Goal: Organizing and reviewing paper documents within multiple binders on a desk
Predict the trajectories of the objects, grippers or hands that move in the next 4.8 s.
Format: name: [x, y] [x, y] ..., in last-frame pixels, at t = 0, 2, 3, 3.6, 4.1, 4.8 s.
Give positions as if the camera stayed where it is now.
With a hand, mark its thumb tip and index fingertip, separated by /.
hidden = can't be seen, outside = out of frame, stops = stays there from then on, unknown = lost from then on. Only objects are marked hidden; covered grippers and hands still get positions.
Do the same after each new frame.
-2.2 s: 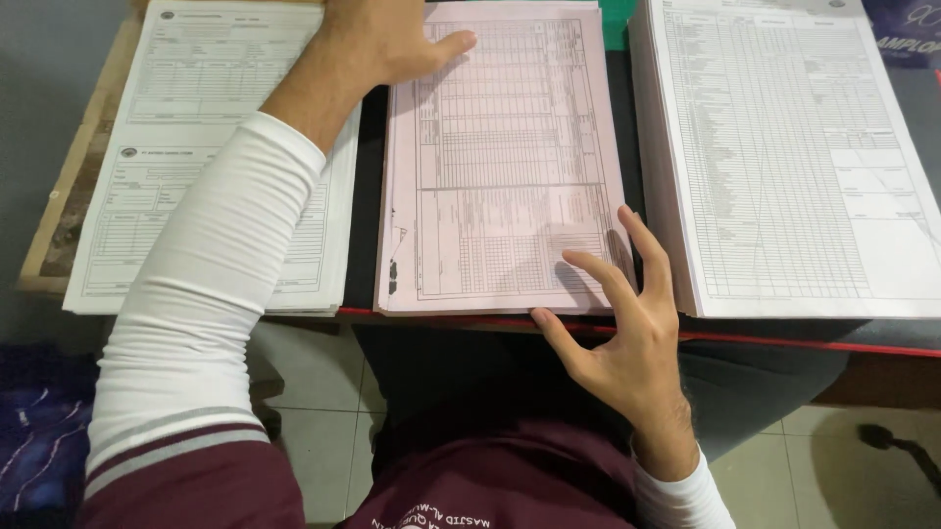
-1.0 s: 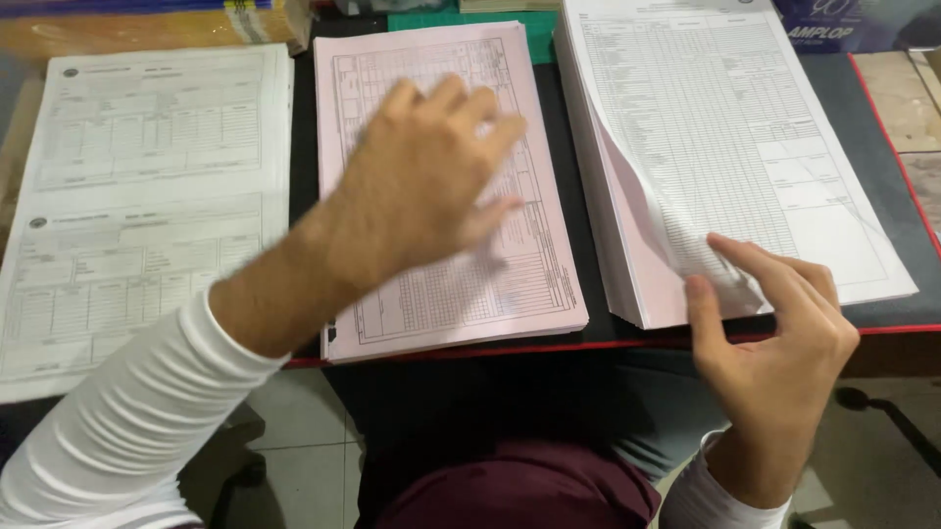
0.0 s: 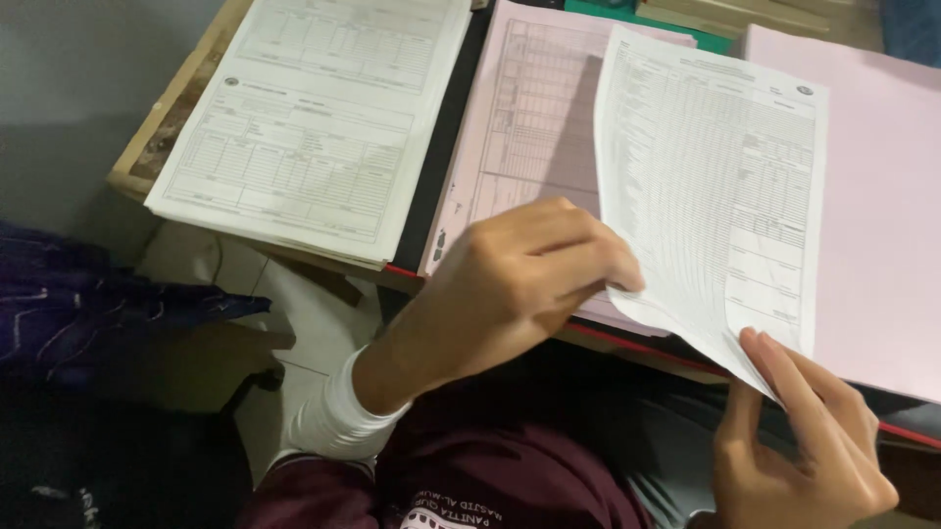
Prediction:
white checklist sheet with dense grid: [709, 206] [307, 119] stops
blank pink sheet: [868, 220] [868, 220] [875, 286] [608, 185] [574, 178] [566, 178]
left hand: [624, 273]/[631, 282] [314, 374]/[281, 282] [519, 390]/[503, 321] unknown
right hand: [765, 360]/[758, 334] [836, 434]/[891, 402] [930, 459]/[900, 392] [597, 322]/[567, 278] [582, 345]/[622, 289] [596, 349]/[623, 300]

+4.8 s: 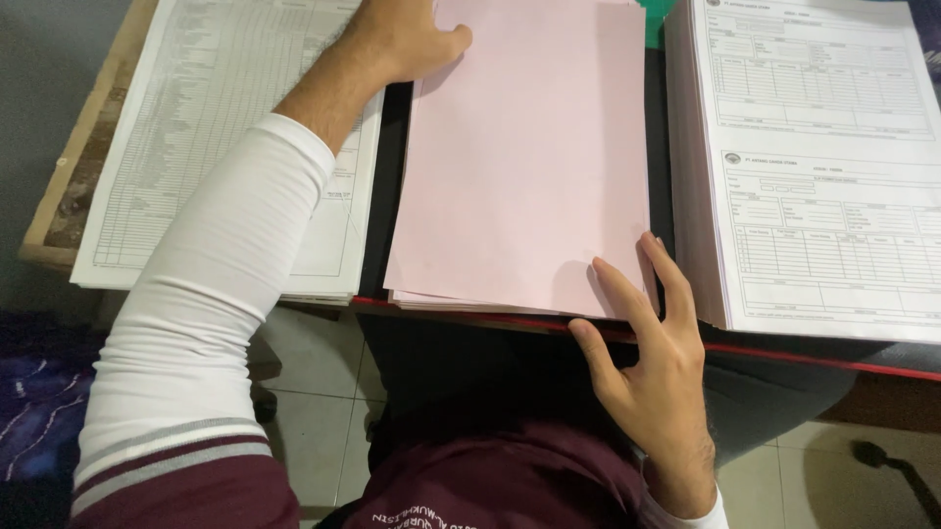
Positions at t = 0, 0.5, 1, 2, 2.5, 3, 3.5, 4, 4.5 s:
blank pink sheet: [522, 154] [530, 160] [537, 164] [550, 159] stops
white two-section form sheet: [826, 159] [826, 159] [826, 159] [871, 163] [766, 150] [553, 167] [538, 168] [497, 170] [446, 171]
left hand: [464, 34]/[423, 39] [461, 34]/[455, 0] [500, 35]/outside [521, 23]/[493, 4] unknown
right hand: [582, 320]/[599, 266] [607, 326]/[624, 278] [788, 300]/[843, 262] [917, 307]/[891, 265] [798, 269]/[774, 265] [531, 294]/[516, 274] [545, 357]/[588, 275] [552, 346]/[550, 320] [539, 337]/[543, 326]

